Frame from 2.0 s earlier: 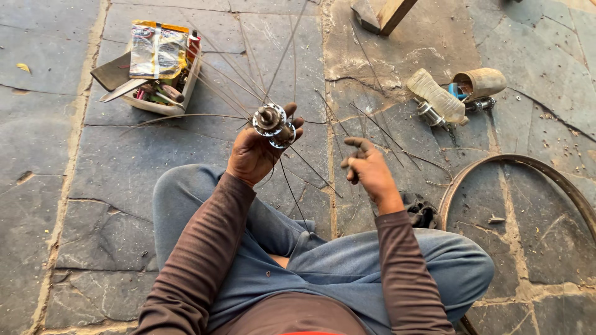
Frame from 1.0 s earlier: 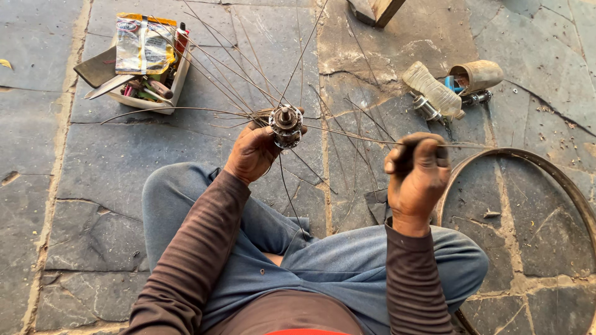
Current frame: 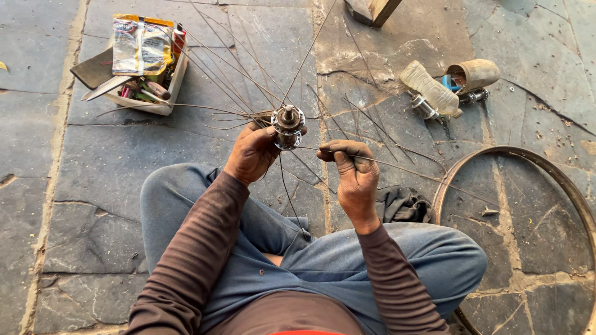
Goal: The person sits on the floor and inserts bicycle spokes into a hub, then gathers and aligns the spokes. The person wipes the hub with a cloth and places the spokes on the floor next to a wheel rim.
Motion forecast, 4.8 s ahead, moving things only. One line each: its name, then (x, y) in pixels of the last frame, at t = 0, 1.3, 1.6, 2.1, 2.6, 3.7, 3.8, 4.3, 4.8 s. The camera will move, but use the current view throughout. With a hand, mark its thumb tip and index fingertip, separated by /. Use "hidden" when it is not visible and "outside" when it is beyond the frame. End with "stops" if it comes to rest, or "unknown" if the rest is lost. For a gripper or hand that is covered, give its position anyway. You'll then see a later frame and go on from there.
metal bicycle hub with spokes: (288, 127) (300, 121) (298, 123) (295, 120) (293, 120) (280, 113) (275, 112) (263, 120) (260, 119)
left hand: (274, 127)/(290, 113) (276, 119)/(292, 121) (273, 123)/(287, 122) (274, 125)/(282, 120) (275, 131)/(281, 122) (259, 122)/(274, 99) (253, 120)/(274, 96) (238, 122)/(275, 108) (236, 118)/(268, 121)
right hand: (339, 153)/(334, 148) (334, 147)/(328, 145) (326, 150)/(321, 148) (322, 141)/(318, 139) (328, 132)/(323, 127) (349, 127)/(343, 123) (351, 131)/(343, 125) (304, 148)/(296, 143) (322, 136)/(312, 131)

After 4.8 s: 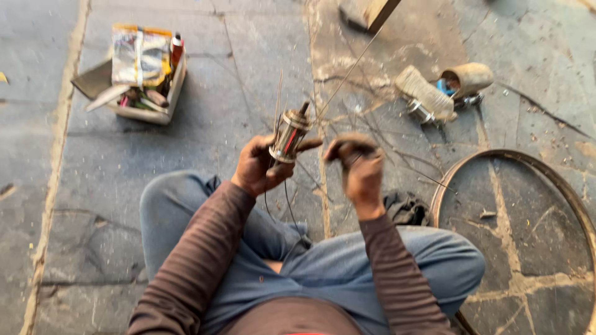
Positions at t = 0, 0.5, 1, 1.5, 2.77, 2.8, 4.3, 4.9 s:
metal bicycle hub with spokes: (290, 137) (294, 137) (293, 128) (286, 116) (433, 199) (432, 202) (371, 186) (374, 168)
left hand: (269, 136)/(296, 138) (271, 136)/(298, 124) (275, 136)/(289, 115) (268, 133)/(275, 106) (424, 197)/(417, 167) (424, 202)/(418, 172) (382, 188)/(380, 180) (377, 152)/(371, 143)
right hand: (348, 152)/(339, 147) (346, 150)/(341, 143) (366, 138)/(362, 146) (270, 184)/(262, 186) (488, 228)/(486, 212) (481, 223)/(477, 209) (401, 198)/(403, 173) (360, 221)/(366, 210)

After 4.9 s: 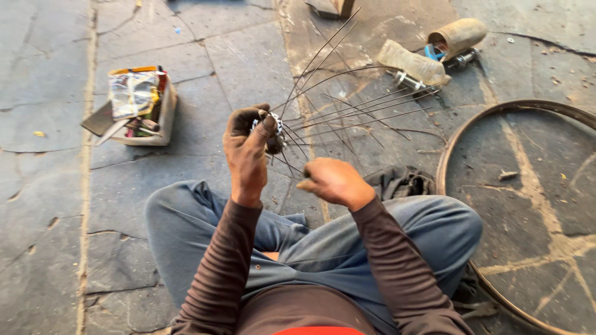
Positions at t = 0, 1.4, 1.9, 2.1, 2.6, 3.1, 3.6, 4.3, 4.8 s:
metal bicycle hub with spokes: (271, 133) (247, 154) (259, 155) (277, 159) (294, 152) (290, 155) (287, 154) (282, 156) (298, 147)
left hand: (268, 119)/(263, 113) (221, 125)/(223, 113) (235, 125)/(230, 99) (266, 126)/(266, 103) (287, 119)/(284, 115) (285, 141)/(282, 124) (278, 128)/(283, 113) (282, 85)/(270, 70) (262, 112)/(281, 97)
right hand: (298, 188)/(308, 178) (292, 167)/(292, 163) (284, 171)/(279, 138) (288, 179)/(275, 138) (315, 155)/(302, 135) (307, 159)/(299, 135) (301, 163)/(295, 138) (294, 173)/(292, 141) (296, 162)/(299, 140)

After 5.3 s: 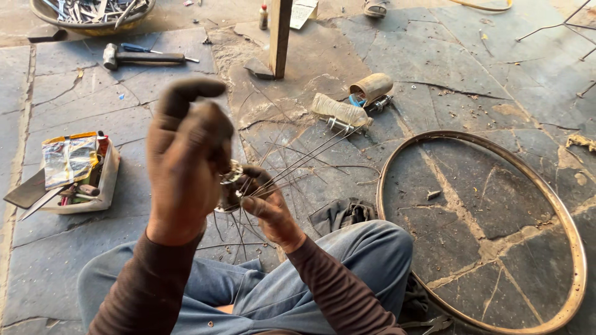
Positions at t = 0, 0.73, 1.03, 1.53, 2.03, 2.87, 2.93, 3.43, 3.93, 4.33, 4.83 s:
metal bicycle hub with spokes: (230, 187) (268, 191) (276, 175) (298, 164) (317, 148) (228, 195) (228, 194) (227, 188) (233, 193) (230, 195) (202, 178)
right hand: (244, 204)/(238, 169) (252, 211)/(257, 188) (263, 185)/(270, 178) (293, 168)/(293, 158) (324, 146)/(316, 143) (229, 207)/(229, 185) (229, 207)/(231, 182) (287, 170)/(288, 163) (201, 186)/(210, 147) (219, 178)/(213, 141) (241, 211)/(242, 197)

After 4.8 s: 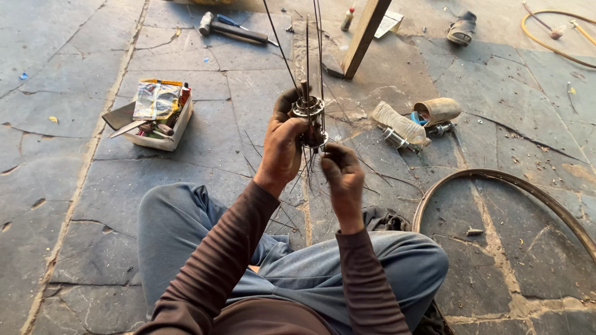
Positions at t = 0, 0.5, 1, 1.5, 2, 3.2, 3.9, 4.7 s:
metal bicycle hub with spokes: (311, 121) (310, 117) (323, 119) (309, 98) (332, 132) (316, 106) (311, 108) (314, 124)
left hand: (305, 124)/(305, 89) (307, 117)/(308, 88) (317, 118)/(321, 87) (304, 103)/(307, 63) (323, 139)/(337, 94) (312, 113)/(308, 68) (300, 106)/(307, 59) (327, 122)/(325, 108)
right hand: (328, 161)/(328, 152) (320, 156)/(328, 144) (325, 149)/(330, 145) (316, 173)/(324, 168) (347, 141)/(344, 136) (314, 160)/(318, 161) (320, 151)/(322, 141) (321, 146)/(323, 145)

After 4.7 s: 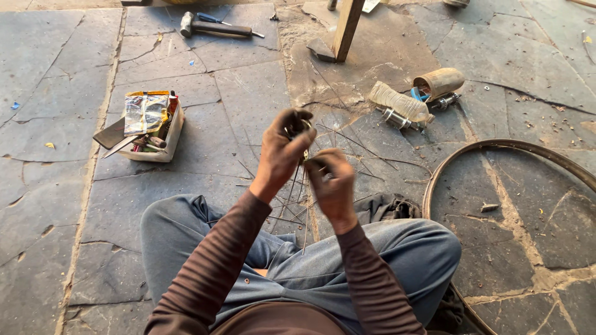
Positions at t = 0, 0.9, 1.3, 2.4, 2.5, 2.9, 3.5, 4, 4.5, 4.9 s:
metal bicycle hub with spokes: (300, 136) (291, 167) (275, 161) (275, 170) (281, 177) (278, 166) (270, 150) (281, 150) (274, 143) (261, 139)
left hand: (313, 132)/(309, 117) (312, 185)/(303, 149) (298, 179)/(281, 136) (282, 171)/(279, 135) (289, 183)/(285, 140) (289, 173)/(279, 134) (277, 152)/(267, 124) (281, 152)/(274, 124) (275, 143)/(267, 119) (251, 133)/(251, 112)
right hand: (310, 158)/(312, 156) (316, 111)/(313, 114) unknown

